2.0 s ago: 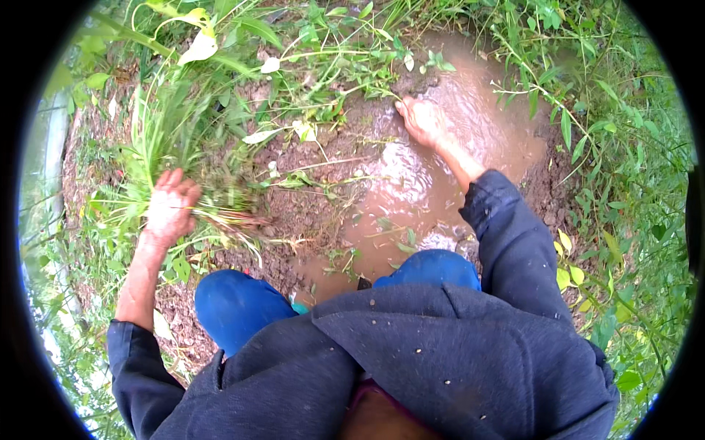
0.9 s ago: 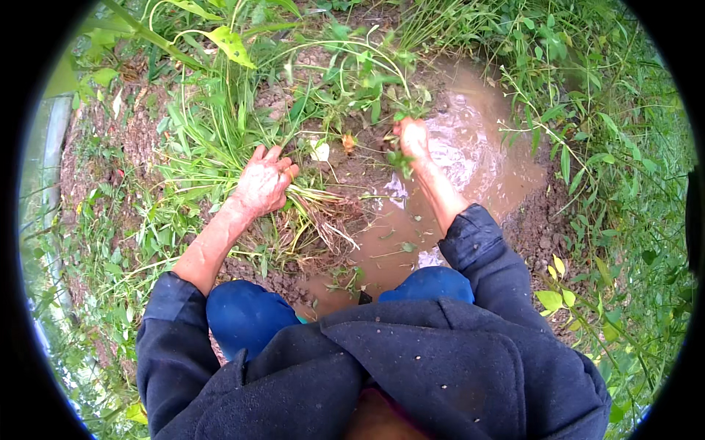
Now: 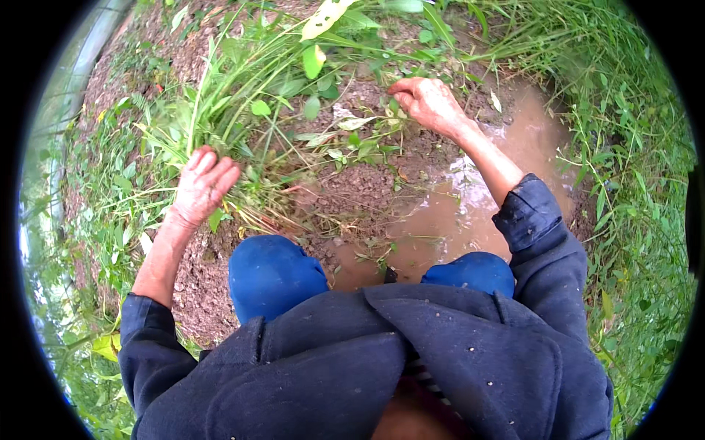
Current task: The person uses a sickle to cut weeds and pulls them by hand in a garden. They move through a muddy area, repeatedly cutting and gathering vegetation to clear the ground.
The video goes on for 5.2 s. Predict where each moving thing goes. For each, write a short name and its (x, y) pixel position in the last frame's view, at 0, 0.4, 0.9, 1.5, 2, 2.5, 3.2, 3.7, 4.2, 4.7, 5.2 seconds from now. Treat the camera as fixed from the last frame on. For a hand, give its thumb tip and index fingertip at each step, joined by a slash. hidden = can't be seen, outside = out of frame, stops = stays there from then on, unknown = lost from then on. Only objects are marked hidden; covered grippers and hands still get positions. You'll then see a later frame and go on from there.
curved sickle with dark handle: hidden (320, 62) (335, 65) (612, 118) (557, 163) (523, 135) (534, 136) (437, 42) (396, 30) stops
large bundle of grassy weeds with roots: (220, 134) (142, 137) (84, 192) (129, 161) stops
handful of small leafy weeds: hidden hidden (427, 42) (457, 55) (383, 24) (222, 141) (340, 37) (285, 6) (277, 4) (276, 13) (107, 167)
long weed stem with pale leaves: (352, 137) (352, 137) (352, 137) (352, 137) (352, 137) (352, 137) (352, 137) (352, 137) (352, 137) (352, 137) (362, 104)
left hand: (225, 183)/(235, 169) (128, 180)/(135, 161) (85, 220)/(76, 205) (467, 97)/(480, 92) (411, 30)/(407, 28) (233, 156)/(227, 155) (334, 18)/(343, 6) (295, 17)/(288, 26) (290, 17)/(284, 28) (288, 25)/(287, 39) (106, 179)/(100, 192)
right hand: (404, 96)/(398, 89) (372, 76)/(359, 63) (336, 55)/(344, 52) (562, 134)/(549, 122) (533, 194)/(529, 190) (503, 170)/(499, 165) (511, 183)/(508, 180) (458, 81)/(459, 88) (421, 109)/(397, 87) (421, 136)/(407, 110) (424, 118)/(425, 119)

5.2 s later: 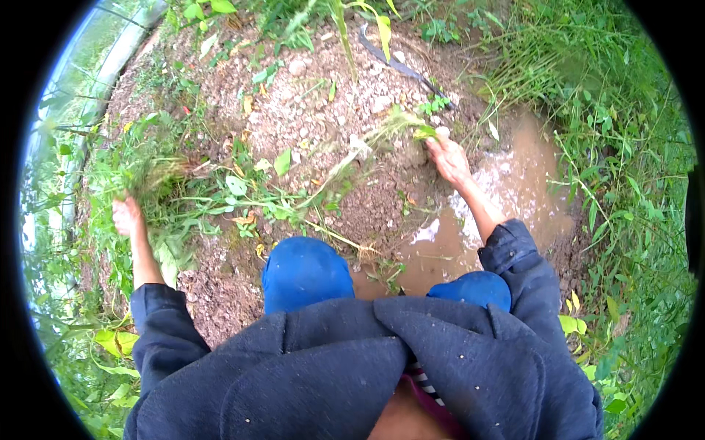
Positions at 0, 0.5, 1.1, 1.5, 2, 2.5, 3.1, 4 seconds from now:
long weed stem with pale leaves: (374, 137) (556, 149) (569, 228) (579, 200) (586, 196) hidden hidden hidden
clump of long grass weeds: hidden hidden (621, 276) (621, 224) (614, 233) (481, 132) (192, 136) hidden
tuft of thin green weeds: hidden hidden hidden hidden hidden hidden (545, 98) (498, 63)
left hand: (132, 185)/(123, 196) (315, 128)/(316, 96) (465, 185)/(471, 184) (469, 195)/(468, 193) (505, 211)/(539, 208) (364, 151)/(392, 142) (169, 178)/(174, 160) (347, 142)/(338, 129)
right hand: (430, 148)/(431, 149) (555, 201)/(542, 209) (571, 252)/(567, 263) (597, 220)/(608, 230) (577, 229)/(570, 233) (439, 212)/(431, 192) (506, 175)/(505, 168) (466, 87)/(482, 82)

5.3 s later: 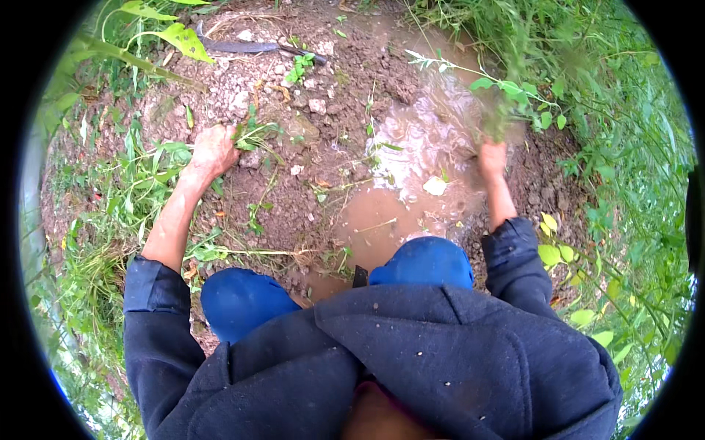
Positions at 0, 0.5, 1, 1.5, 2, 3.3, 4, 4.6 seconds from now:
bunch of leafy weed stalks: (165, 167) (220, 171) (231, 185) (198, 254) (68, 329) hidden hidden hidden
tuft of thin green weeds: (504, 88) (400, 119) (378, 131) (233, 220) (65, 306) hidden hidden hidden
left hand: (240, 149)/(232, 133) (316, 188)/(336, 171) (317, 205)/(364, 172) (240, 331)/(244, 313) unknown
right hand: (487, 137)/(483, 144) (383, 131)/(378, 143) (372, 191)/(376, 191) (362, 292)/(349, 276) (401, 319)/(389, 312) (508, 177)/(522, 150) (553, 115)/(544, 104) outside

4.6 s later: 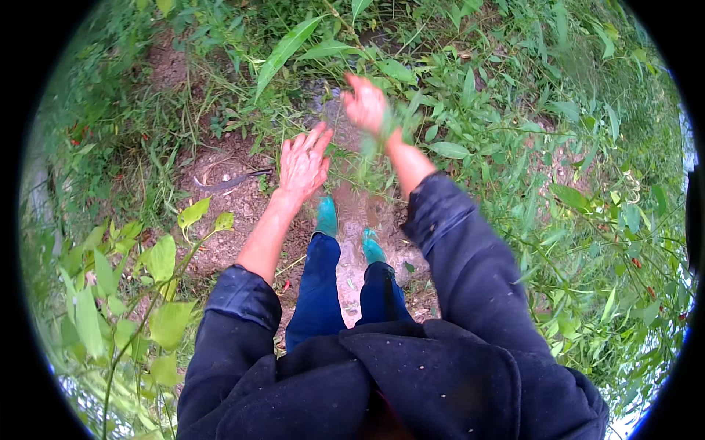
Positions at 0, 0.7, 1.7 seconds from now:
left hand: (324, 160)/(328, 131) (293, 149)/(293, 136) (241, 180)/(241, 182)
right hand: (351, 94)/(356, 76) (466, 174)/(472, 175) (463, 144)/(470, 134)

